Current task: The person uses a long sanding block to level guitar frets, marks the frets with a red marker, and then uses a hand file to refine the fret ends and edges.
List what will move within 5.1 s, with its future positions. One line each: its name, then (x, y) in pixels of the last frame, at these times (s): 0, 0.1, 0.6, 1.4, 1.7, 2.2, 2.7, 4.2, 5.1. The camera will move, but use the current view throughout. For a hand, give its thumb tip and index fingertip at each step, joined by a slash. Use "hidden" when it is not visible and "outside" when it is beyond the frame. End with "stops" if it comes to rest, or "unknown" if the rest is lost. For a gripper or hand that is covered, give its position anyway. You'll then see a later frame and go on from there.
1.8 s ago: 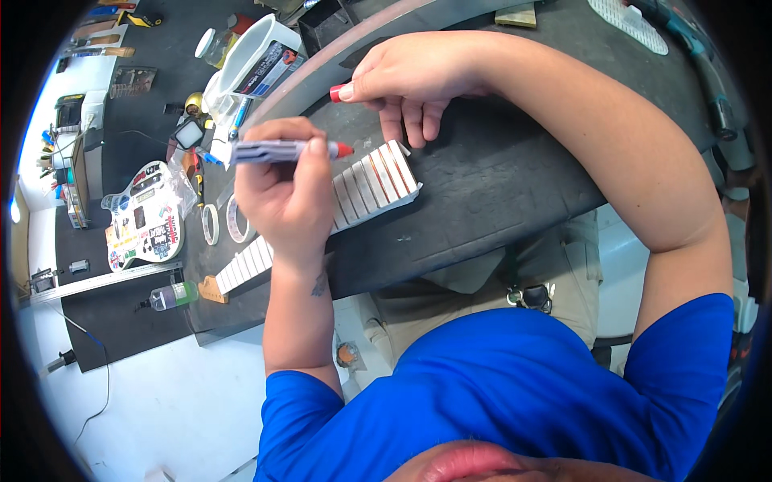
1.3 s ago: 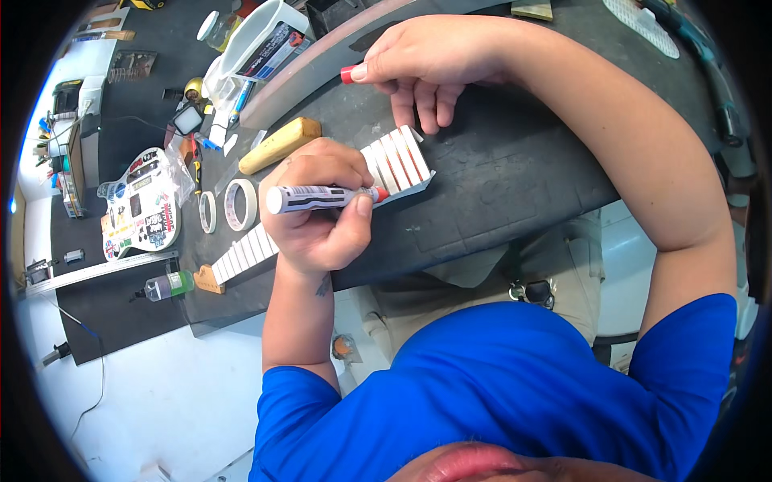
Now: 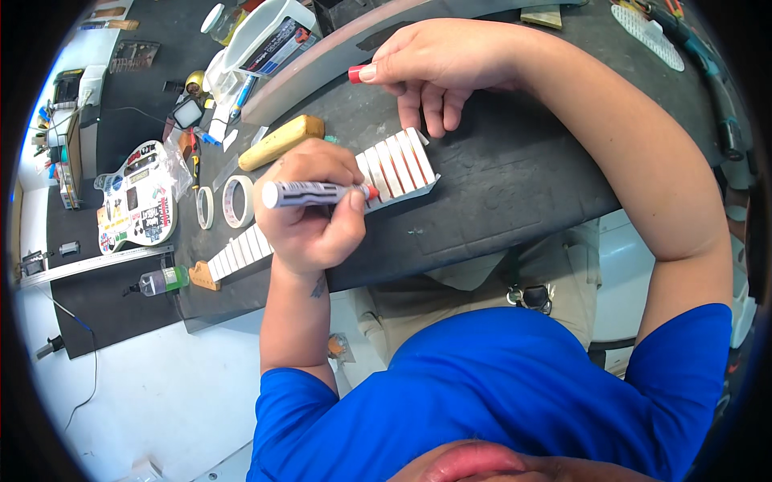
white marker with red tip: (318, 194) (310, 165) (302, 205) (272, 156) (294, 216) (285, 167) (279, 222) (269, 195) (269, 231)
left hand: (361, 191)/(349, 180) (346, 158)/(335, 150) (340, 202)/(325, 189) (297, 150)/(287, 141) (330, 210)/(315, 196) (321, 161)/(311, 155) (311, 218)/(301, 204) (296, 184)/(287, 181) (303, 222)/(290, 217)

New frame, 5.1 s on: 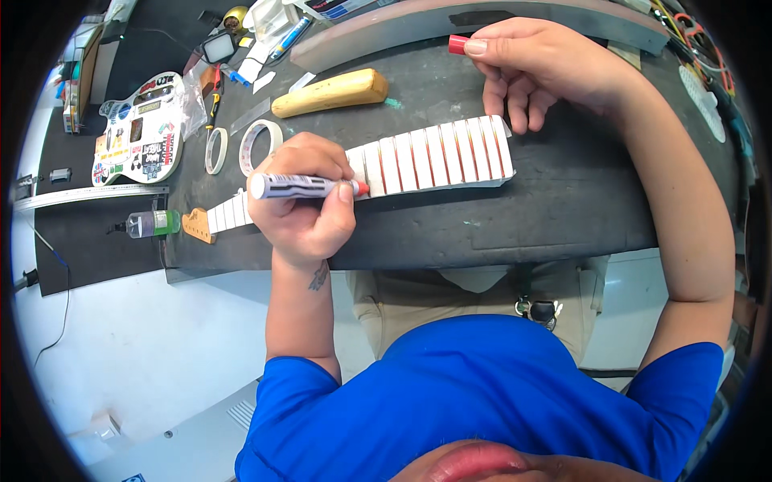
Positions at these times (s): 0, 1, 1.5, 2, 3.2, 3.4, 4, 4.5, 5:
white marker with red tip: (306, 187) (293, 205) (289, 170) (265, 179) (256, 197) (266, 199) (261, 152) (252, 206) (256, 166)
left hand: (349, 185)/(336, 176) (338, 183)/(316, 187) (327, 149)/(310, 159) (296, 158)/(281, 165) (287, 174)/(274, 183) (303, 184)/(287, 192) (289, 135)/(281, 146) (282, 189)/(269, 197) (282, 149)/(274, 159)
right hand: (463, 44)/(480, 76) (468, 38)/(500, 73) (468, 43)/(499, 81) (467, 47)/(498, 83) (466, 41)/(496, 72) (475, 39)/(503, 71) (467, 41)/(488, 66) (474, 38)/(504, 69) (470, 42)/(501, 73)

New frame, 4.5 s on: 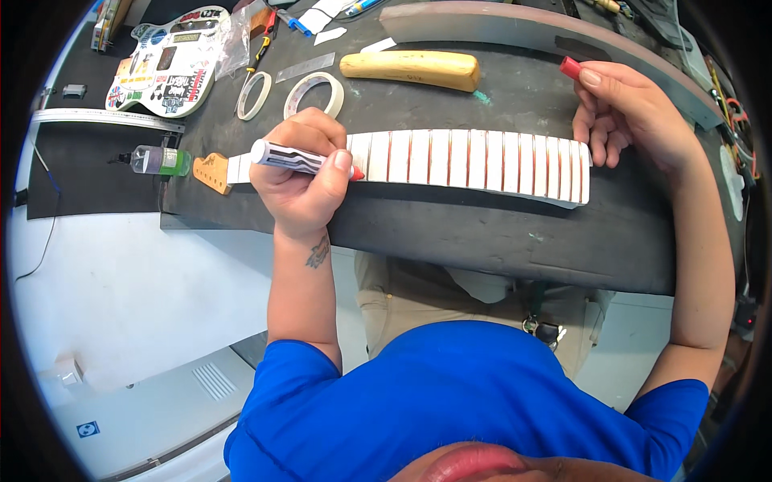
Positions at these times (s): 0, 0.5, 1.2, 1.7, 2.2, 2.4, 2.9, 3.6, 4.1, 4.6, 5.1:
white marker with red tip: (305, 161) (318, 118) (293, 165) (293, 107) (276, 163) (282, 161) (251, 137) (266, 144) (237, 165) (252, 160) (227, 162)
red marker cap: (571, 67) (566, 67) (580, 69) (578, 72) (583, 69) (583, 70) (579, 70) (585, 68) (589, 65) stops
left hand: (345, 151)/(328, 155) (353, 108)/(342, 116) (331, 155)/(315, 162) (325, 98)/(315, 110) (312, 156)/(298, 162) (318, 153)/(302, 163) (283, 127)/(275, 135) (298, 135)/(288, 146) (263, 152)/(255, 155) (279, 152)/(271, 160) (244, 152)/(240, 156)
right hand: (578, 68)/(590, 104) (574, 69)/(588, 106) (588, 65)/(598, 103) (586, 67)/(598, 105) (591, 65)/(602, 103) (592, 65)/(602, 103) (587, 65)/(600, 103) (594, 65)/(601, 98) (601, 60)/(605, 92) stops

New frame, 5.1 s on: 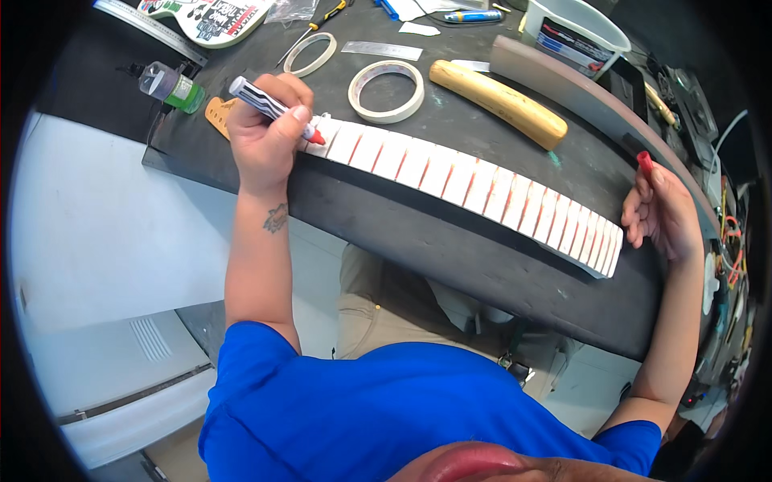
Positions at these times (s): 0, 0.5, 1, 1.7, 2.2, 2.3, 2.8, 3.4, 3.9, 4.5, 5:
white marker with red tip: (276, 111) (290, 120) (265, 83) (277, 109) (239, 95) (237, 107) (258, 107) (227, 102) (239, 108) (229, 84) outside
red marker cap: (645, 161) (654, 165) (651, 161) (663, 157) (661, 156) (665, 159) (668, 159) (665, 159) (670, 159) (668, 154) (658, 126)
left hand: (300, 108)/(293, 111) (322, 124)/(313, 127) (286, 76)/(284, 82) (307, 120)/(296, 119) (259, 90)/(257, 94) (255, 102)/(254, 104) (284, 111)/(276, 116) (245, 95)/(245, 100) (259, 112)/(257, 113) (245, 72)/(245, 74) outside
right hand: (657, 163)/(647, 187) (665, 165)/(654, 188) (663, 160)/(652, 184) (673, 158)/(662, 178) (672, 156)/(661, 178) (673, 157)/(662, 177) (675, 159)/(665, 178) (673, 159)/(662, 179) (677, 159)/(666, 179) (674, 156)/(664, 174) (653, 136)/(640, 138)

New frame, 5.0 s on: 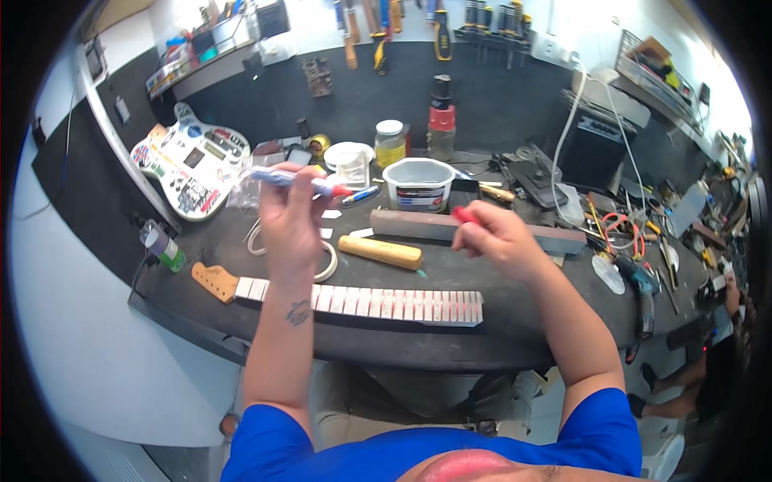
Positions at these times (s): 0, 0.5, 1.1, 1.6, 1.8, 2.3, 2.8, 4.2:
white marker with red tip: (298, 182) (410, 196) (427, 222) (430, 217) (483, 178) (507, 209) (507, 208) (491, 206)
red marker cap: (464, 216) (455, 236) (460, 246) (460, 229) (509, 190) hidden hidden hidden
left hand: (302, 176)/(302, 174) (402, 189)/(407, 191) (441, 231)/(433, 219) (444, 226)/(436, 206) (449, 234)/(441, 206) (464, 278)/(470, 263) (464, 275)/(479, 262) (471, 284)/(477, 276)
right hand: (460, 224)/(459, 230) (454, 248)/(464, 244) (454, 251)/(464, 258) (452, 230)/(449, 238) (495, 200)/(499, 199) (504, 210)/(509, 199) (504, 208)/(509, 199) (371, 112)/(375, 97)

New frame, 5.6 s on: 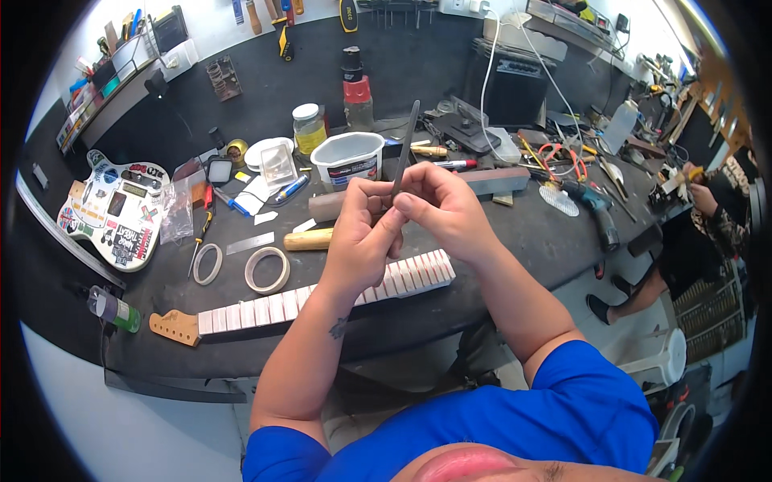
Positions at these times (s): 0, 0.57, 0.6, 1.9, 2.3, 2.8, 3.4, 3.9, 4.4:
guitar neck with taped fretboard: (302, 301) (302, 301) (302, 301) (302, 301) (302, 301) (354, 278) (348, 283) stops
thin metal hand file: (403, 163) (406, 160) (404, 158) (417, 184) (290, 325) (240, 371) (243, 380) (261, 362) (269, 361)
wide masking tape roll: (267, 270) (267, 270) (267, 270) (267, 270) (267, 270) (267, 270) (265, 243) (280, 238) (182, 248)
left hand: (399, 207)/(390, 189) (391, 219)/(393, 186) (388, 217)/(391, 185) (406, 231)/(405, 192) (302, 353)/(285, 323) (259, 420)/(240, 397) (268, 428)/(252, 406) (276, 409)/(262, 385) (285, 412)/(268, 390)
right hand: (401, 196)/(398, 187) (456, 107)/(448, 119) (449, 116)/(441, 129) (445, 134)/(434, 131) (386, 250)/(385, 234) (436, 273)/(420, 240) (297, 253)/(282, 248) (307, 233)/(286, 228) (201, 249)/(190, 247)

